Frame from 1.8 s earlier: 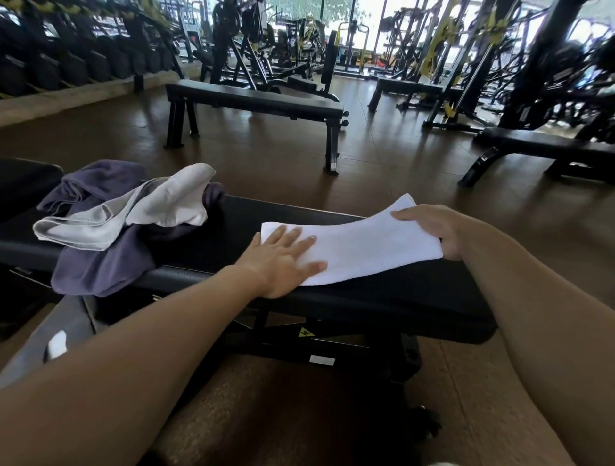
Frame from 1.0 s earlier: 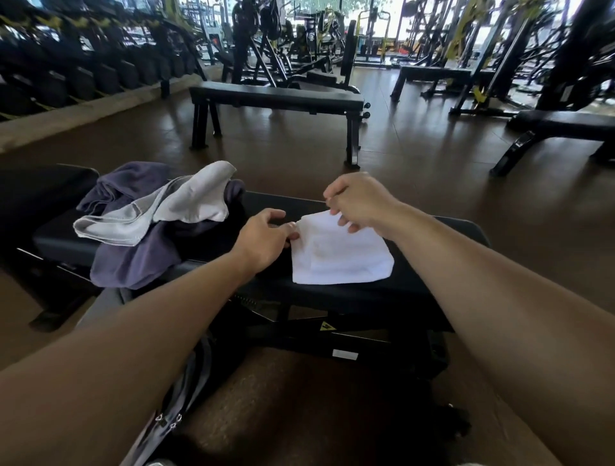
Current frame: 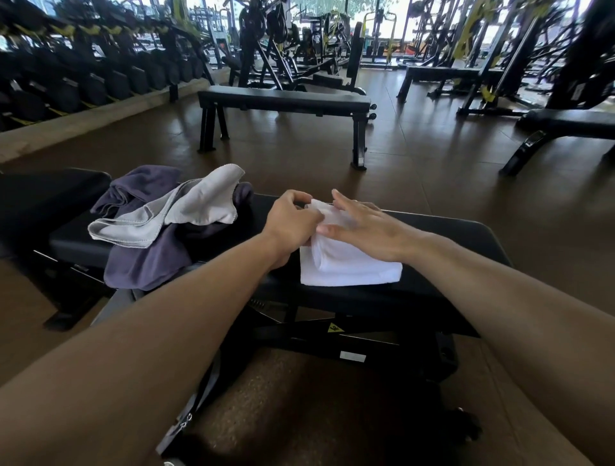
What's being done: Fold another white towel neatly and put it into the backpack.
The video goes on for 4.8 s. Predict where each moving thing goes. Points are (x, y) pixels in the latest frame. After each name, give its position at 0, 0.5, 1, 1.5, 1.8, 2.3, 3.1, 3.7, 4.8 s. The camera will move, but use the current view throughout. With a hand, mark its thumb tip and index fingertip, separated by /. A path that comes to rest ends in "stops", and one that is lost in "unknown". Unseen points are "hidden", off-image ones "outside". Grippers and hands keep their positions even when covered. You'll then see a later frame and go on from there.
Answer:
white towel: (346, 254) (339, 252) (333, 239) (319, 240) (325, 236) (329, 229) (328, 247) (309, 238) (288, 227)
left hand: (317, 213)/(312, 201) (300, 229)/(292, 221) (320, 254)/(326, 213) (300, 230)/(308, 226) (306, 241)/(311, 233) (282, 236)/(301, 218) (325, 252)/(295, 238) (319, 256)/(318, 234) (265, 188)/(268, 201)
right hand: (319, 227)/(334, 191) (339, 211)/(364, 205) (353, 235)/(346, 209) (336, 231)/(330, 228) (341, 226)/(337, 217) (360, 229)/(346, 215) (379, 234)/(361, 235) (329, 190)/(316, 194) (293, 238)/(296, 235)

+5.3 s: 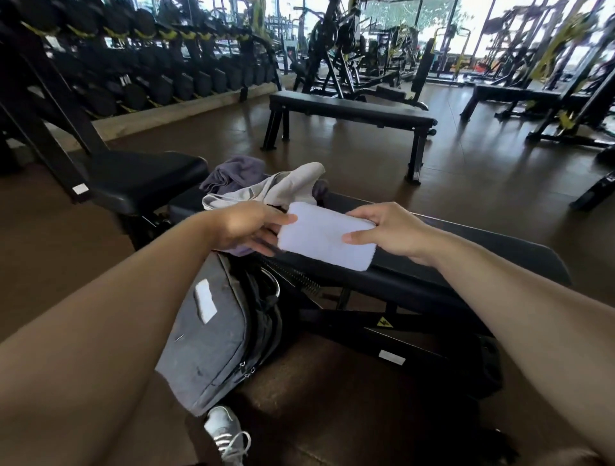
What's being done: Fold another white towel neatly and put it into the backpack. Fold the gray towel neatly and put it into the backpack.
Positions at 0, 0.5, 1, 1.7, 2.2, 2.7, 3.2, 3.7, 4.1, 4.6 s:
white towel: (326, 236) (279, 266) (260, 286) (214, 300) (218, 328) (219, 352) (207, 320) hidden hidden hidden
gray backpack: (219, 331) (207, 345) (203, 349) (178, 355) (176, 352) (179, 350) (174, 345) (177, 330) (180, 317) (213, 314)
left hand: (294, 220)/(296, 231) (241, 282)/(223, 296) (218, 305)/(210, 314) (173, 316)/(166, 323) (174, 315)/(171, 324) (179, 314)/(176, 320) (163, 299)/(167, 302) (170, 278)/(176, 279) (161, 269)/(166, 272) (237, 205)/(218, 191)
right hand: (343, 240)/(338, 225) (283, 264)/(283, 249) (263, 281)/(275, 276) (227, 288)/(227, 283) (209, 314)/(212, 311) (215, 328)/(216, 332) (224, 311)/(240, 307) (223, 292)/(210, 278) (205, 288)/(197, 266) (266, 217)/(254, 222)

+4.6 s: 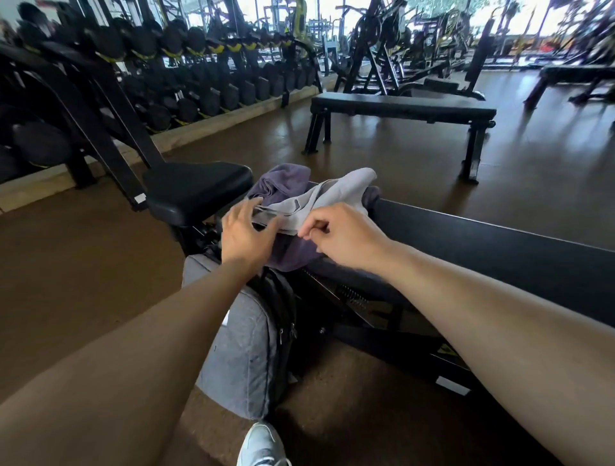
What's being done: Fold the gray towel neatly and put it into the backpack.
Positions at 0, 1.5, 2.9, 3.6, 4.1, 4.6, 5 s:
light gray towel: (322, 197) (343, 180) (429, 254) (512, 233) (536, 163) (490, 275) (490, 275)
left hand: (282, 218)/(263, 203) (338, 133)/(349, 141) (380, 145)/(385, 151) (329, 161)/(345, 166) (338, 124)/(348, 129) (319, 203)/(314, 216) (330, 232)/(327, 213)
right hand: (314, 232)/(301, 238) (368, 169)/(357, 172) (547, 175)/(550, 190) outside outside outside (441, 264)/(443, 231)

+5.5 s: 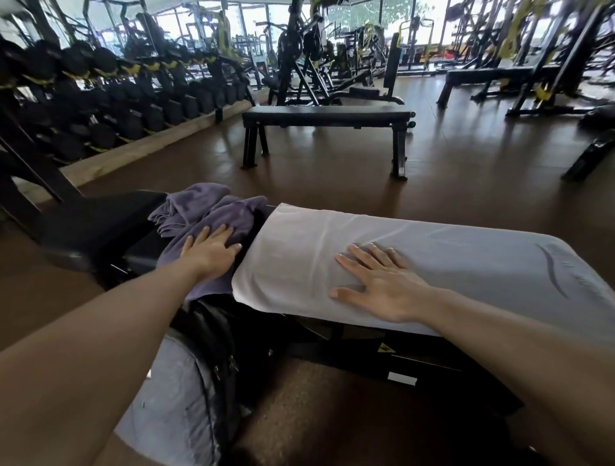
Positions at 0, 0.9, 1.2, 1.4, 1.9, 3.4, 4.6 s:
light gray towel: (408, 269) (427, 281) (462, 287) (474, 288) (379, 285) (369, 282) (376, 290)
left hand: (237, 243)/(228, 225) (347, 254)/(326, 230) (387, 267)/(352, 237) (394, 270)/(356, 240) (294, 238)/(295, 238) (299, 255)/(306, 252) (304, 267)/(281, 267)
right hand: (333, 287)/(337, 251) (580, 294)/(605, 316) outside outside (330, 236)/(325, 237) (327, 200)/(334, 205) (343, 212)/(352, 214)

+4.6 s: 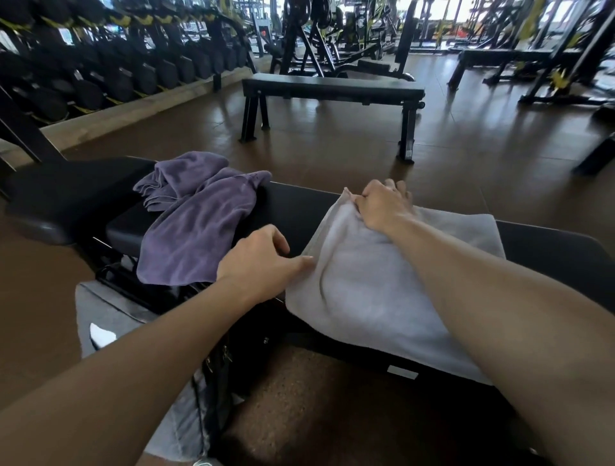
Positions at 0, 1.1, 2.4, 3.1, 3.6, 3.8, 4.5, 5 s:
light gray towel: (389, 283) (420, 311) (390, 312) (389, 320) (401, 328) (406, 323) (449, 280) (457, 291)
left hand: (313, 255)/(286, 254) (332, 233)/(307, 236) (386, 206)/(388, 228) (385, 204)/(396, 233) (392, 220)/(381, 241) (407, 220)/(404, 243) (347, 301)/(370, 285) (369, 248)/(354, 236)
right hand: (356, 194)/(364, 197) (430, 251)/(450, 250) (406, 240)/(407, 229) (384, 224)/(401, 239) (423, 267)/(447, 236) (400, 267)/(438, 252) (549, 177)/(528, 195) (539, 257)/(554, 271)

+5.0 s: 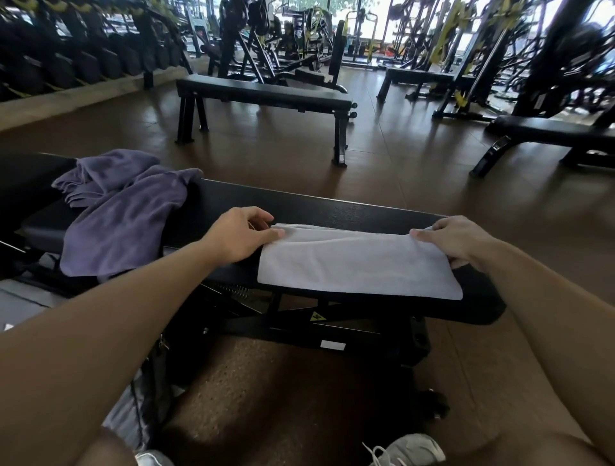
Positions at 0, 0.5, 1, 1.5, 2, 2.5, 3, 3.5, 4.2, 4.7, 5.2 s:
light gray towel: (356, 261) (355, 253) (364, 257) (369, 255) (360, 253) (349, 239) (337, 238) (342, 228) (343, 257) (347, 244) (344, 240)
left hand: (285, 231)/(275, 222) (291, 204)/(282, 208) (320, 208)/(314, 195) (329, 235)/(322, 205) (311, 232)/(296, 231) (290, 263)/(287, 243) (293, 253)/(306, 231) (281, 193)/(271, 202) (289, 170)/(281, 178) (280, 177)/(278, 176) (276, 187)/(277, 184)
right hand: (411, 231)/(423, 242) (411, 242)/(418, 240) (420, 225)/(427, 241) (410, 230)/(437, 248) (413, 228)/(417, 236) (450, 248)/(421, 255) (370, 259)/(361, 247) (395, 200)/(394, 203) (408, 200)/(405, 206) (413, 188)/(409, 183) (410, 189)/(408, 184)

